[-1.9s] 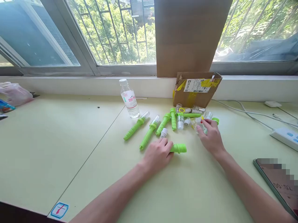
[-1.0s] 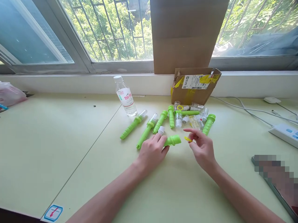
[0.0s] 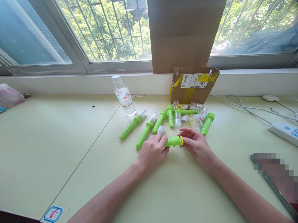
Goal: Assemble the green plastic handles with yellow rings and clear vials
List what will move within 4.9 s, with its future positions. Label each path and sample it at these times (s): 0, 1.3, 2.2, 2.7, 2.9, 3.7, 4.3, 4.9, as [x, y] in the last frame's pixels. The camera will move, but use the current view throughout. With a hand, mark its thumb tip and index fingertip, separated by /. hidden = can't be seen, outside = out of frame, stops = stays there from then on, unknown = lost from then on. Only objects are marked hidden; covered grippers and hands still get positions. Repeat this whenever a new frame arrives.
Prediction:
yellow plastic ring: [182, 141] [180, 139] [177, 138] stops
left hand: [164, 145]/[165, 144] [164, 144]/[164, 144] [163, 144]/[164, 143] [167, 146]/[166, 145] [171, 147]/[169, 149] [174, 147]/[172, 151] [174, 146]/[170, 152] [170, 146]/[167, 148]
right hand: [182, 137]/[181, 130] [180, 137]/[176, 134] [179, 138]/[173, 132] [179, 138]/[172, 132] [180, 137]/[172, 133] [182, 138]/[176, 132] [178, 142]/[181, 137] [177, 142]/[180, 139]

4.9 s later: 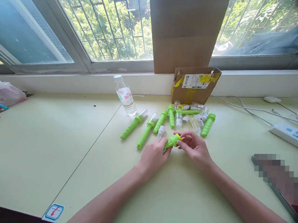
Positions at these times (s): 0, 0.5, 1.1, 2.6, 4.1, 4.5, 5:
green plastic handle: [169, 143] [168, 143] [169, 143] [171, 140] [172, 137] stops
yellow plastic ring: [179, 137] [179, 136] [179, 136] [183, 131] [187, 130] stops
left hand: [171, 146]/[168, 148] [172, 146]/[170, 148] [176, 146]/[173, 148] [175, 145]/[170, 143] [172, 141]/[167, 141] [170, 138]/[165, 141] [167, 135]/[164, 141]
right hand: [178, 142]/[181, 140] [178, 143]/[181, 141] [178, 143]/[182, 141] [182, 137]/[187, 136] [183, 135]/[189, 134] [181, 137]/[188, 134] [181, 138]/[189, 135]

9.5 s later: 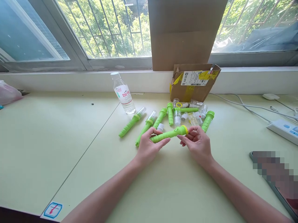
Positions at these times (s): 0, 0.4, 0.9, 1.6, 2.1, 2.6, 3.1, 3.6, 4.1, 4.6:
left hand: [171, 140]/[162, 137] [171, 139]/[162, 138] [171, 139]/[162, 139] [170, 137]/[161, 139] [169, 136]/[161, 140] [171, 138]/[162, 138] [171, 139]/[163, 138] [171, 138]/[161, 138] [168, 136]/[161, 138] [166, 135]/[160, 137]

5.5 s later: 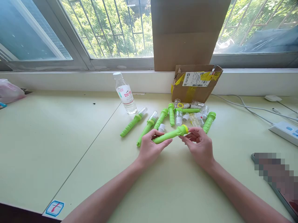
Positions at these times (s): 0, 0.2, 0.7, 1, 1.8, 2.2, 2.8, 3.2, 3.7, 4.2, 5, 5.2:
left hand: [173, 141]/[165, 138] [172, 140]/[165, 139] [171, 137]/[163, 143] [170, 137]/[163, 142] [169, 137]/[163, 141] [168, 135]/[162, 142] [170, 137]/[163, 143] [172, 139]/[166, 146] [170, 136]/[164, 147] [169, 135]/[166, 146] [173, 142]/[165, 135] [172, 142]/[166, 137]

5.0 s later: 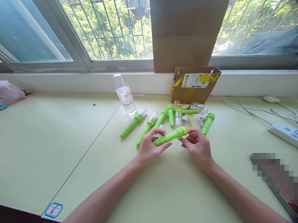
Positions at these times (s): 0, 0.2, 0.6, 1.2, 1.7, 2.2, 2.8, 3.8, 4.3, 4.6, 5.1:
left hand: [172, 143]/[165, 136] [172, 142]/[166, 138] [172, 140]/[166, 138] [169, 137]/[167, 139] [171, 141]/[168, 142] [171, 139]/[169, 144] [174, 143]/[169, 143] [171, 138]/[167, 144] [170, 137]/[166, 145] [174, 143]/[167, 139] [173, 142]/[168, 144]

